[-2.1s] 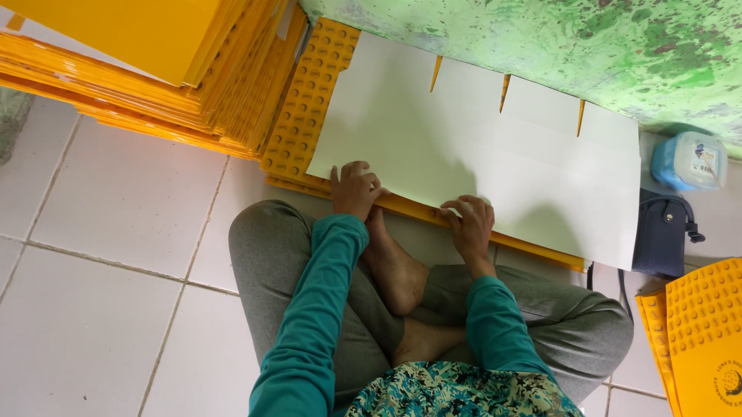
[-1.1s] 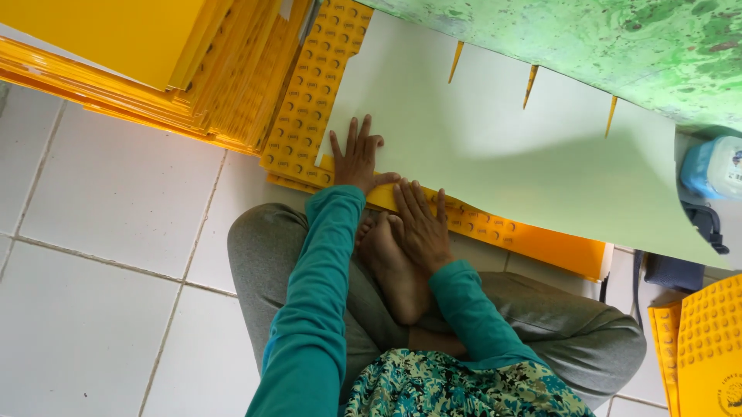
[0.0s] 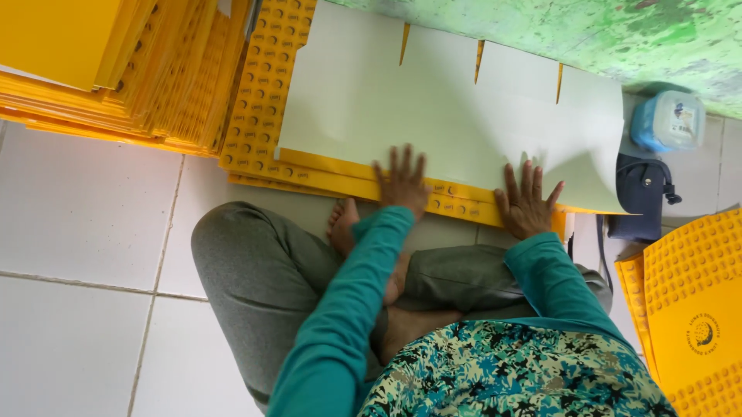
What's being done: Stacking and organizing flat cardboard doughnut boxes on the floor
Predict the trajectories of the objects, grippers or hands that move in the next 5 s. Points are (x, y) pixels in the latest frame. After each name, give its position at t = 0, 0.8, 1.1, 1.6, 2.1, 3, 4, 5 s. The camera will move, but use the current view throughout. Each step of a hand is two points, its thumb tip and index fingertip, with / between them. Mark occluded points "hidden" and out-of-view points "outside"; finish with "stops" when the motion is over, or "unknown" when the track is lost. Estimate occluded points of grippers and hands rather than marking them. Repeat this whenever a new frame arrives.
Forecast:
yellow and white cardboard box sheet: (452, 122) (419, 108) (420, 113) (418, 108) (417, 109) (397, 108) (386, 110) (381, 110)
left hand: (431, 186)/(424, 154) (387, 180)/(381, 148) (315, 161)/(284, 132) (434, 183)/(419, 149) (502, 195)/(497, 163) (434, 178)/(442, 160) (443, 204)/(450, 179) (414, 197)/(419, 169)
right hand: (494, 192)/(507, 167) (492, 230)/(493, 201) (551, 219)/(557, 200) (550, 207)/(566, 192) (564, 202)/(619, 182) (488, 199)/(476, 173) (466, 165)/(490, 139) (470, 215)/(483, 186)

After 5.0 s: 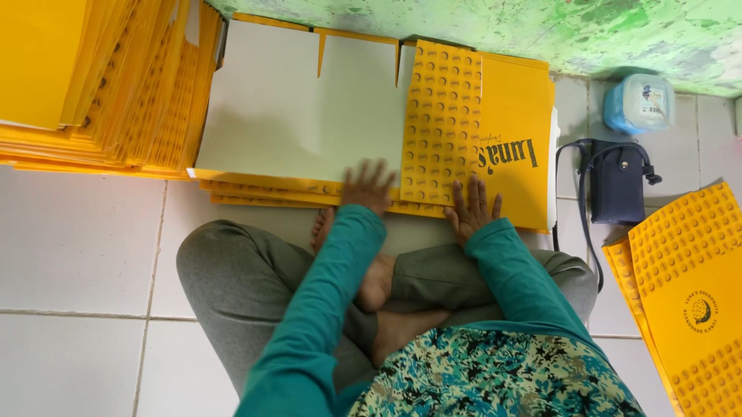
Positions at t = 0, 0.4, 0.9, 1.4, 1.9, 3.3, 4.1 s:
yellow and white cardboard box sheet: (348, 116) (339, 121) (331, 121) (337, 123) (339, 116) (384, 116) (385, 110)
left hand: (391, 198)/(392, 170) (280, 176)/(226, 151) (281, 168)/(228, 151) (264, 164)/(188, 162) (275, 155)/(200, 154) (357, 186)/(352, 158) (353, 124)/(331, 101)
right hand: (445, 209)/(456, 180) (414, 213)/(426, 182) (325, 207)/(312, 186) (322, 211)/(307, 187) (326, 210)/(307, 186) (362, 208)/(353, 191) (359, 204)/(353, 181)

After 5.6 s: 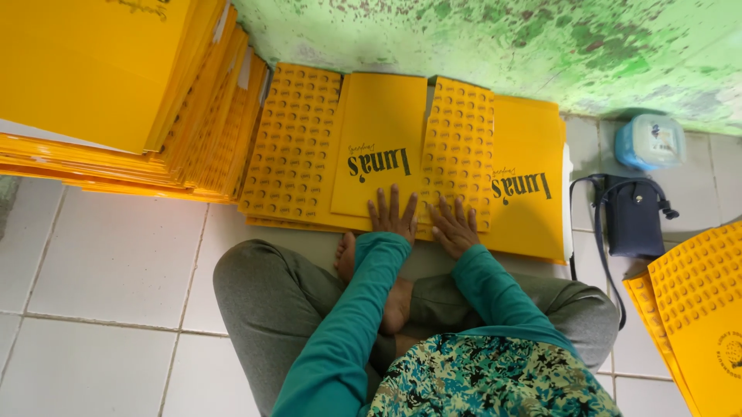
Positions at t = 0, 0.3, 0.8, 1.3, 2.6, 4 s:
yellow and white cardboard box sheet: (415, 151) (412, 155) (420, 178) (450, 135) (331, 119) (13, 26)
left hand: (415, 218)/(417, 193) (414, 218)/(413, 194) (417, 247)/(417, 221) (366, 218)/(322, 197) (202, 131)/(202, 127) (19, 74)/outside
right hand: (431, 229)/(428, 207) (465, 214)/(482, 201) (470, 235)/(496, 207) (528, 224)/(561, 193) unknown

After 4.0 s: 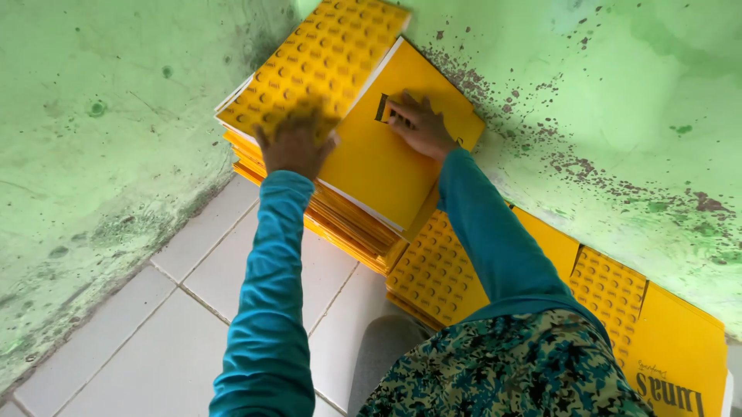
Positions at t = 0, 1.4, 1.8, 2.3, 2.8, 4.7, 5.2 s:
yellow and white cardboard box sheet: (354, 110) (358, 88) (362, 157) stops
yellow and white cardboard box sheet: (562, 278) (562, 278) (562, 278) (562, 278) (564, 304) outside (603, 323)
left hand: (330, 135)/(313, 106) (326, 134)/(312, 110) (351, 143)/(326, 106) (465, 335)/(481, 302) (461, 319)/(467, 305) outside/(603, 378) (461, 327)/(473, 326)
right hand: (392, 117)/(389, 98) (441, 112)/(482, 102) (522, 216)/(532, 192) (516, 365)/(525, 338) (525, 363)/(525, 346) outside (595, 410)/(600, 412)

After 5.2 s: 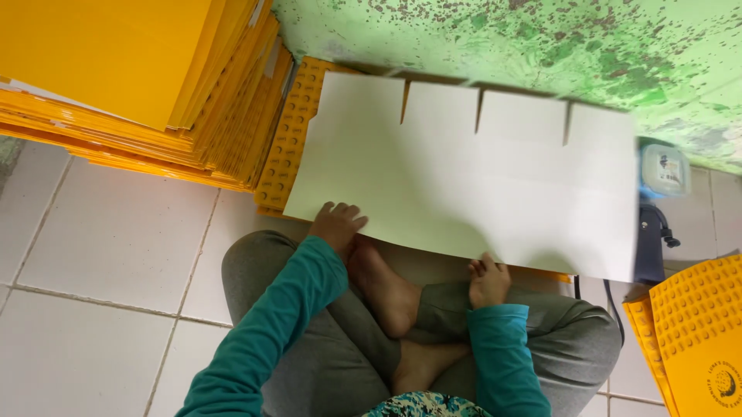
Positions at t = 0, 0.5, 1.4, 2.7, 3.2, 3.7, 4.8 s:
yellow and white cardboard box sheet: (464, 174) (444, 165) (444, 161) (447, 155) (450, 156) (448, 156) (455, 156)
left hand: (355, 227)/(366, 221) (343, 215)/(347, 205) (348, 204)/(343, 205) (354, 196)/(347, 162) (349, 196)/(343, 161) (462, 231)/(461, 198) (488, 202)/(498, 193)
right hand: (486, 251)/(491, 251) (478, 240)/(477, 248) (414, 218)/(416, 220) (452, 249)/(451, 218) (560, 252)/(570, 231) (550, 250)/(569, 227) (540, 224)/(572, 207)

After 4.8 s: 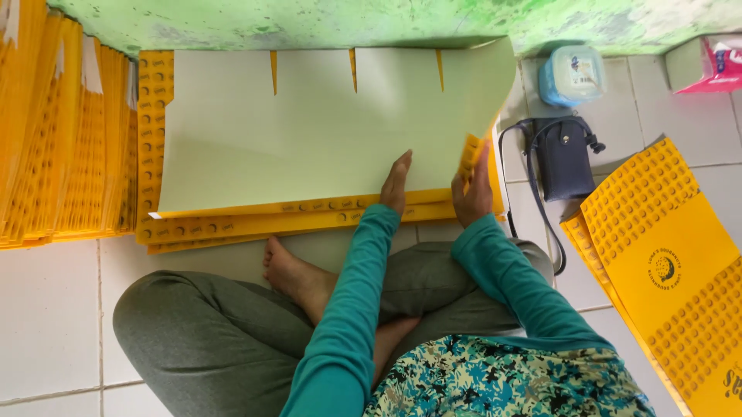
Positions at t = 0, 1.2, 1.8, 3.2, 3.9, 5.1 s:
yellow and white cardboard box sheet: (339, 130) (308, 139) (311, 139) (294, 144) (348, 126) (349, 130)
left hand: (400, 165)/(410, 150) (400, 199)/(399, 172) (388, 203)/(390, 178) (186, 206)/(129, 229) (345, 213)/(326, 179) (327, 167)/(299, 141)
right hand: (460, 173)/(485, 147) (416, 146)/(426, 120) (419, 208)/(424, 179) (306, 245)/(287, 219) (317, 247)/(301, 221) (347, 250)/(334, 213)

